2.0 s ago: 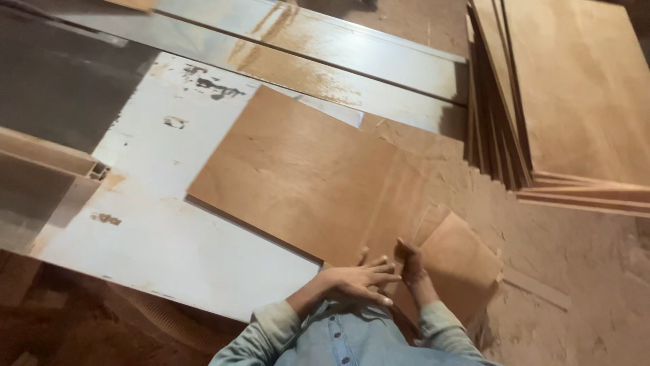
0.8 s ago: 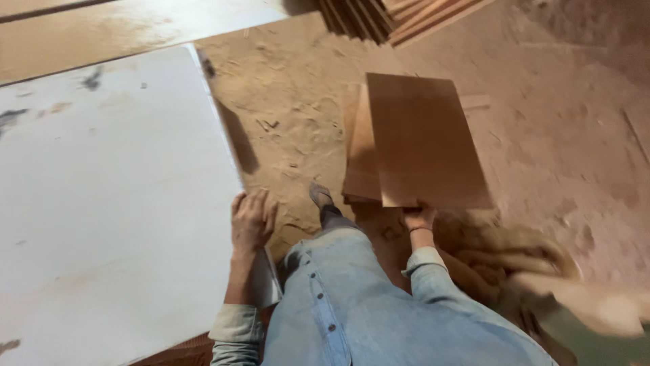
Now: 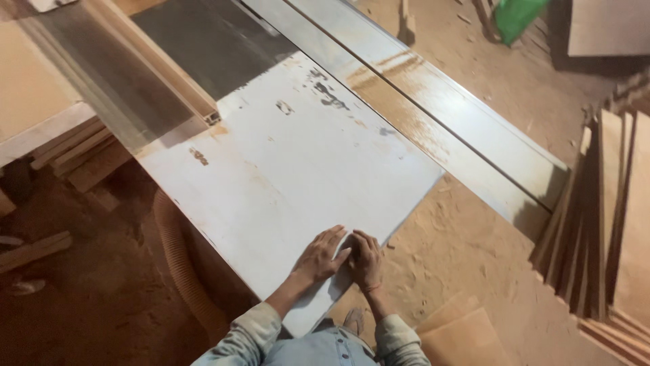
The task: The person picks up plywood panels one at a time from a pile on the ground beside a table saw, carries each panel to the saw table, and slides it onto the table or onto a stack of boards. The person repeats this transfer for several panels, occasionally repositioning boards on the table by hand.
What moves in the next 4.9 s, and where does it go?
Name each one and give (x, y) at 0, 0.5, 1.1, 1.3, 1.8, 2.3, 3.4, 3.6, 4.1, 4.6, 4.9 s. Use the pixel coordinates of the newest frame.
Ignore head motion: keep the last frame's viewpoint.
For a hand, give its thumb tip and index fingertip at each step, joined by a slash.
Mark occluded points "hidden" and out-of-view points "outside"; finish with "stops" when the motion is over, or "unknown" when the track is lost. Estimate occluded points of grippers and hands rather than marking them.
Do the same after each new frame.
brown plywood panel: hidden (192, 9) (269, 76) (295, 108) (372, 207) (444, 307) outside (458, 304) stops
left hand: (353, 247)/(350, 224) (341, 231)/(338, 211) (303, 116)/(283, 86) (334, 158)/(319, 131) (402, 303)/(401, 274) (365, 268)/(368, 249) (365, 284)/(370, 268) (369, 283)/(373, 267) (368, 263)/(369, 241) (356, 257)/(357, 228) (357, 257)/(356, 228)
right hand: (347, 241)/(350, 223) (345, 229)/(344, 218) (345, 218)/(344, 207) (354, 214)/(367, 196) (414, 286)/(413, 291) outside outside outside (365, 236)/(371, 227) (356, 215)/(351, 211) (355, 215)/(350, 211)

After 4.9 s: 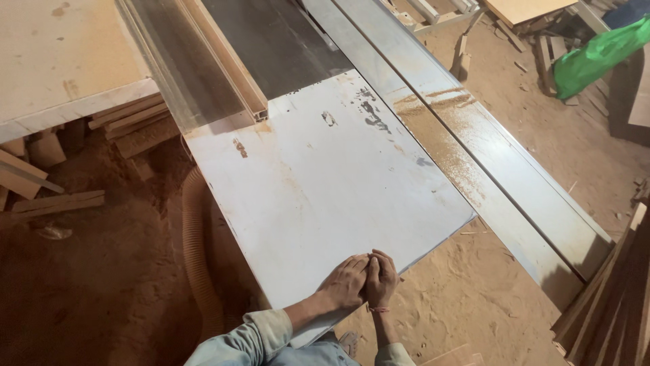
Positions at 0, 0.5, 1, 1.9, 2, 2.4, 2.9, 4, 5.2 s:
brown plywood panel: hidden hidden hidden (230, 6) (230, 6) (230, 6) (230, 6) (427, 275) outside
left hand: (367, 288)/(372, 259) (368, 288)/(374, 257) (367, 287)/(373, 257) (367, 285)/(373, 254) (367, 284)/(373, 255) (367, 284)/(372, 255) (354, 178)/(343, 149) outside (384, 345)/(394, 321)
right hand: (375, 246)/(371, 241) (375, 248)/(371, 242) (376, 248)/(372, 243) (374, 246)/(369, 241) (373, 245)/(369, 241) (374, 245)/(369, 240) (375, 239)/(374, 232) outside outside

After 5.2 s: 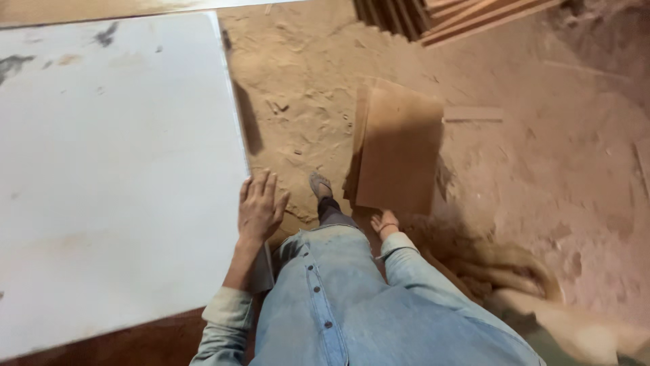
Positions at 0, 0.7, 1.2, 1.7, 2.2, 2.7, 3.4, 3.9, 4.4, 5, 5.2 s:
brown plywood panel: hidden hidden hidden outside outside (103, 152) outside outside stops
left hand: (291, 188)/(276, 166) (212, 180)/(178, 167) (206, 175)/(178, 164) (175, 163)/(130, 152) outside (272, 197)/(237, 168) (226, 223)/(184, 209) (225, 213)/(196, 200) (206, 206)/(180, 196) (193, 205)/(162, 199) (194, 206)/(163, 199)
right hand: (380, 192)/(374, 194) (181, 190)/(159, 167) (179, 194)/(158, 172) (183, 192)/(157, 172) (180, 184)/(160, 169) (230, 155)/(238, 143) (404, 93)/(398, 68) (523, 29)/(542, 32) (213, 175)/(196, 154) (181, 198)/(172, 195) (181, 199)/(170, 194)

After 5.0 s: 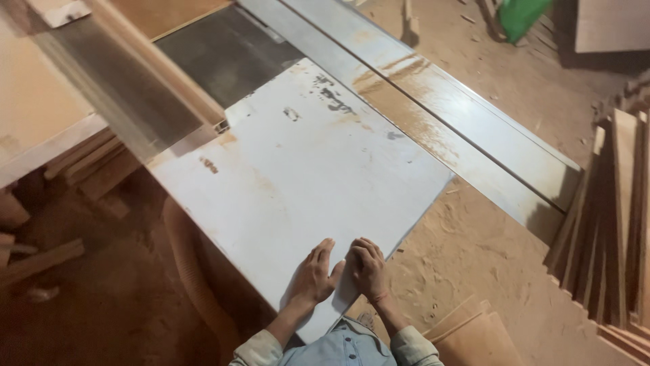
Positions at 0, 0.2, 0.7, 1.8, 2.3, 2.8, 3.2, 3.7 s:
brown plywood panel: (178, 13) (178, 13) (178, 13) (373, 205) (435, 193) outside outside outside
left hand: (345, 259)/(332, 236) (344, 259)/(332, 237) (329, 192)/(310, 170) (355, 334)/(367, 319) (341, 284)/(342, 272) (350, 273)/(350, 260) (348, 268)/(347, 254) (340, 275)/(341, 264)
right hand: (348, 249)/(348, 243) (347, 249)/(347, 241) (349, 246)/(348, 238) (399, 288)/(399, 293) (447, 315)/(448, 300) outside (606, 348)/outside (637, 297)/outside

